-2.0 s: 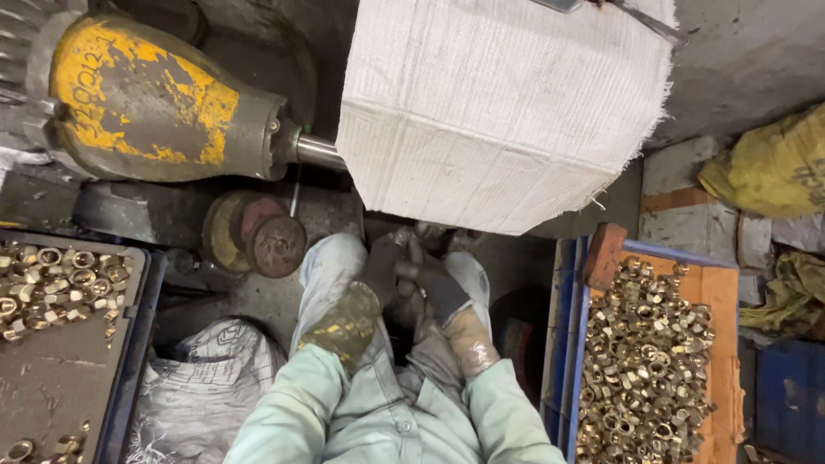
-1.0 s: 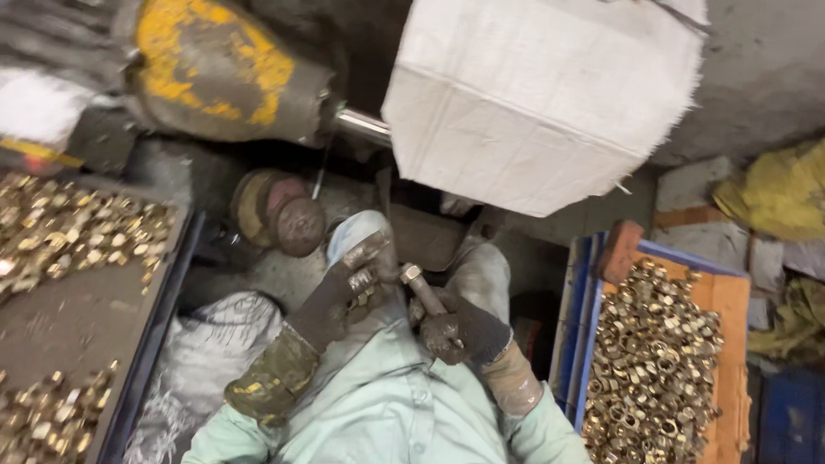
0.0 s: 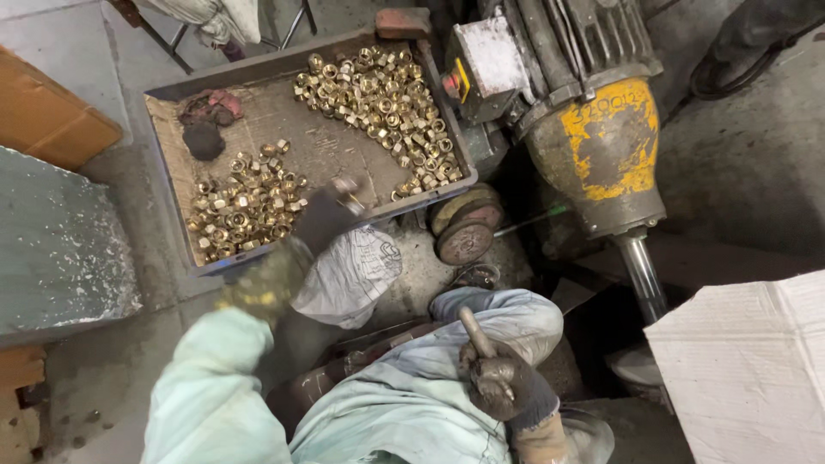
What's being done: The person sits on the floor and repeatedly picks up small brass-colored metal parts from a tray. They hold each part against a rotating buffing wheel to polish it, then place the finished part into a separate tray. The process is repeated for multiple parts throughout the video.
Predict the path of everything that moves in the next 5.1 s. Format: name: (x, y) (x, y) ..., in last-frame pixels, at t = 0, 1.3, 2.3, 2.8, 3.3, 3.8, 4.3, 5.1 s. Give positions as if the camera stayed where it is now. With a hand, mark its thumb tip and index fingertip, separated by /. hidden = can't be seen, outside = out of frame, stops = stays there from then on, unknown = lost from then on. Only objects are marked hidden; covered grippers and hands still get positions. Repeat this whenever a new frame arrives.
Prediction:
metal holding rod: (478, 336) (534, 387) (562, 461) (561, 456) outside (520, 463) (508, 445) outside
red polishing compound bar: outside outside outside outside outside outside (573, 383) outside
brass hex nut: hidden (536, 337) (572, 432) (573, 438) outside (538, 443) (524, 427) (537, 444)
brass hex nut: hidden (515, 340) (546, 417) (543, 422) (540, 458) hidden hidden hidden
left hand: (365, 207)/(366, 187) (527, 363)/(560, 315) (589, 422)/(604, 417) (579, 438)/(589, 438) (568, 455)/outside (550, 441)/(553, 447) (541, 423)/(540, 433) (546, 447)/(545, 445)
right hand: (479, 365)/(458, 357) (511, 414)/(508, 392) outside/(538, 453) (539, 463)/(552, 453) outside outside (583, 382)/(569, 363) outside

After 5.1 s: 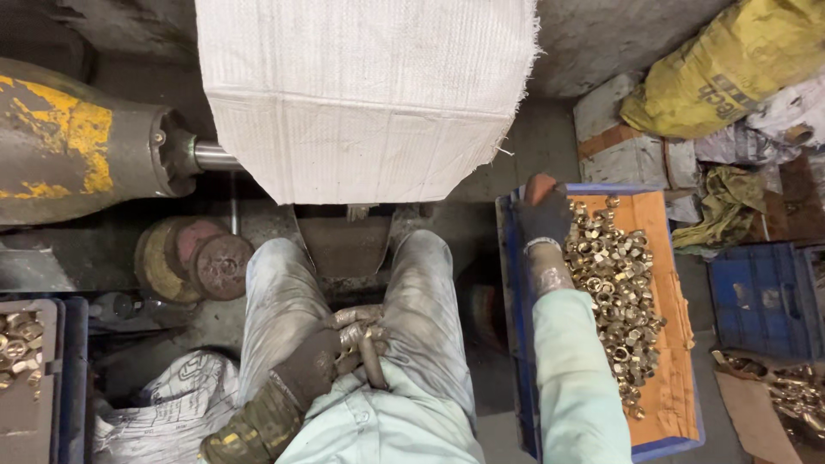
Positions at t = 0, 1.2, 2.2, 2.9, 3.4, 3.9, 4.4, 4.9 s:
metal holding rod: (371, 362) (354, 258) (354, 231) (359, 237) (350, 230) stops
red polishing compound bar: (538, 193) (521, 197) stops
brass hex nut: (362, 335) (344, 234) (352, 216) (357, 220) (347, 212) stops
left hand: (360, 333)/(374, 319) (337, 234)/(354, 237) (343, 226)/(358, 239) (347, 219)/(364, 236) (334, 216)/(350, 230) (340, 220)/(355, 233) (343, 222)/(355, 234) (343, 213)/(349, 229)
right hand: (516, 199)/(560, 184) (347, 275)/(339, 273) (345, 243)/(350, 251) (359, 243)/(349, 245) (346, 245)/(342, 247) (343, 246)/(338, 241) (355, 238)/(345, 233) (359, 240)/(350, 236)

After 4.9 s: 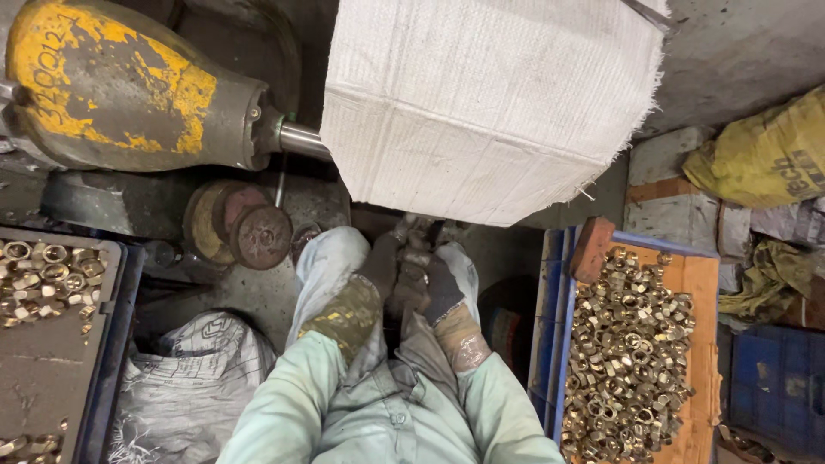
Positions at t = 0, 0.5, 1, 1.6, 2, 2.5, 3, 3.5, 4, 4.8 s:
metal holding rod: (415, 245) (413, 250) (411, 248) (418, 248) (414, 247) (415, 246) (416, 254) (334, 338) (264, 367) (288, 358)
brass hex nut: (414, 226) (409, 230) (411, 230) (417, 231) (412, 229) (409, 226) (415, 234) (305, 321) (67, 390) hidden
left hand: (406, 225)/(410, 243) (399, 225)/(413, 238) (397, 231)/(408, 246) (405, 233)/(413, 247) (401, 230)/(410, 243) (401, 229)/(413, 244) (400, 226)/(408, 240) (275, 324)/(291, 285) (96, 384)/(82, 376) (11, 433)/outside
right hand: (420, 257)/(410, 251) (409, 262)/(402, 259) (404, 267)/(397, 259) (410, 257)/(398, 250) (413, 255)/(404, 257) (404, 258)/(400, 252) (413, 256)/(412, 259) (350, 374)/(324, 341) (280, 391)/(275, 390) (304, 385)/(295, 377)

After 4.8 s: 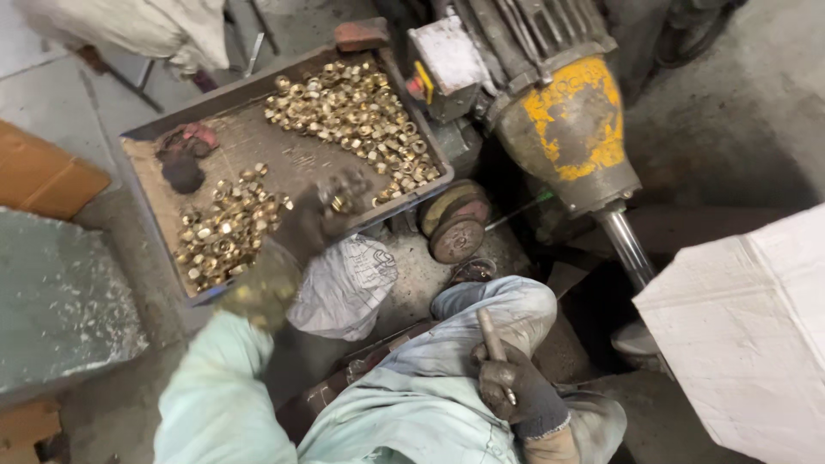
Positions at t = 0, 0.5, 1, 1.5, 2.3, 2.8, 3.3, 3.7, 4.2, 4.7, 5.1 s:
metal holding rod: (492, 342) (493, 355) (517, 383) (553, 411) (559, 425) (543, 454) (536, 439) (553, 392) (532, 371) (497, 330) (490, 331)
red polishing compound bar: outside outside outside outside outside outside outside (587, 403) (592, 405) outside outside
brass hex nut: (346, 188) (490, 300) (521, 353) (565, 385) (575, 402) (565, 437) (555, 411) (566, 359) (543, 336) (508, 296) (500, 295)
brass hex nut: (339, 204) (459, 314) (500, 357) (530, 385) (571, 388) (539, 419) (528, 410) (536, 371) (516, 351) hidden hidden
left hand: (352, 214)/(358, 189) (484, 313)/(504, 279) (526, 363)/(556, 349) (566, 373)/(589, 367) (598, 360)/(623, 379) (572, 426)/(579, 442) (564, 401)/(568, 418) (571, 367)/(579, 383) (542, 327)/(551, 347) (496, 289)/(515, 308) (490, 282)/(502, 302)
right hand: (489, 370)/(479, 357) (476, 386)/(475, 370) (503, 405)/(521, 402) (527, 421)/(540, 418) (536, 420)/(562, 419) outside outside (602, 400)/(589, 379) (603, 408)/(595, 381) outside outside

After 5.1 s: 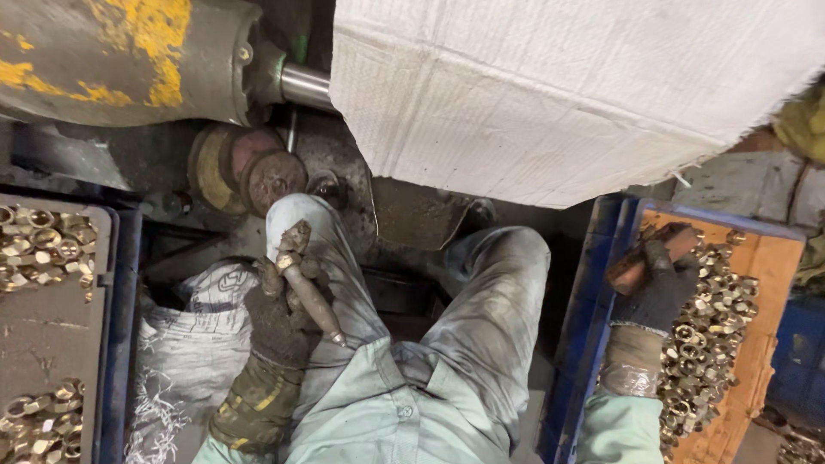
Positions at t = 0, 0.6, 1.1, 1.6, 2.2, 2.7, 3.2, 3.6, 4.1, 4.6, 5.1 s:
metal holding rod: (313, 302) (319, 295) (388, 298) (463, 321) (445, 234) (448, 215) (436, 221) (445, 220) stops
red polishing compound bar: (652, 258) (662, 256) (679, 198) (667, 227) stops
brass hex nut: (286, 262) (294, 252) (365, 261) (464, 288) (440, 205) (444, 191) (431, 195) (444, 194) (438, 193) (439, 199) (444, 198)
left hand: (260, 266)/(299, 262) (269, 259)/(305, 248) (361, 265)/(385, 242) (448, 287)/(464, 245) (425, 193)/(441, 209) (429, 191)/(440, 206) (419, 188)/(436, 204) (435, 226)/(431, 204) (423, 188)/(439, 212) (429, 193)/(440, 208) (430, 208)/(443, 213)
right hand: (655, 245)/(663, 246) (654, 249)/(681, 239) (643, 195)/(691, 189) (446, 354)/(437, 325) (428, 242)/(424, 238) (431, 219)/(430, 207) (422, 230)/(417, 218) (433, 222)/(428, 207) (429, 226)/(429, 224) (433, 224)/(425, 212) (442, 223)/(431, 215)

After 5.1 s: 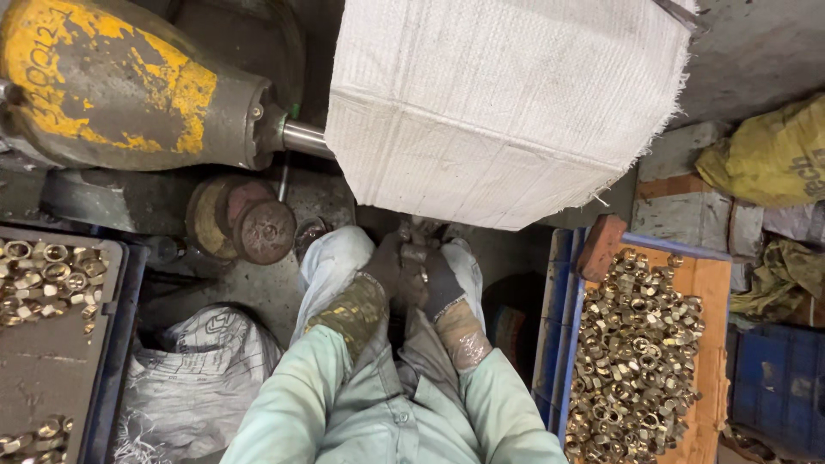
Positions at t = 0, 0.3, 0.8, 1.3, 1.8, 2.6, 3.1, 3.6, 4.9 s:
metal holding rod: (416, 245) (411, 242) (415, 242) (417, 243) (417, 241) (421, 239) (421, 241) (356, 324) (211, 410)
brass hex nut: (416, 228) (407, 221) (414, 223) (416, 226) (416, 224) (418, 224) (420, 224) (336, 305) hidden
brass hex nut: hidden hidden hidden hidden hidden hidden hidden (294, 323) (141, 396)
left hand: (405, 238)/(417, 243) (395, 221)/(412, 231) (404, 223)/(410, 234) (402, 228)/(413, 237) (399, 224)/(414, 240) (404, 229)/(415, 236) (402, 228)/(417, 238) (298, 304)/(320, 281) (108, 379)/(141, 328)
right hand: (415, 249)/(406, 242) (400, 249)/(396, 250) (407, 252)/(401, 243) (415, 246)/(412, 252) (411, 248)/(412, 253) (416, 244)/(418, 250) (419, 247)/(422, 256) (359, 354)/(355, 347) (227, 461)/(224, 430)

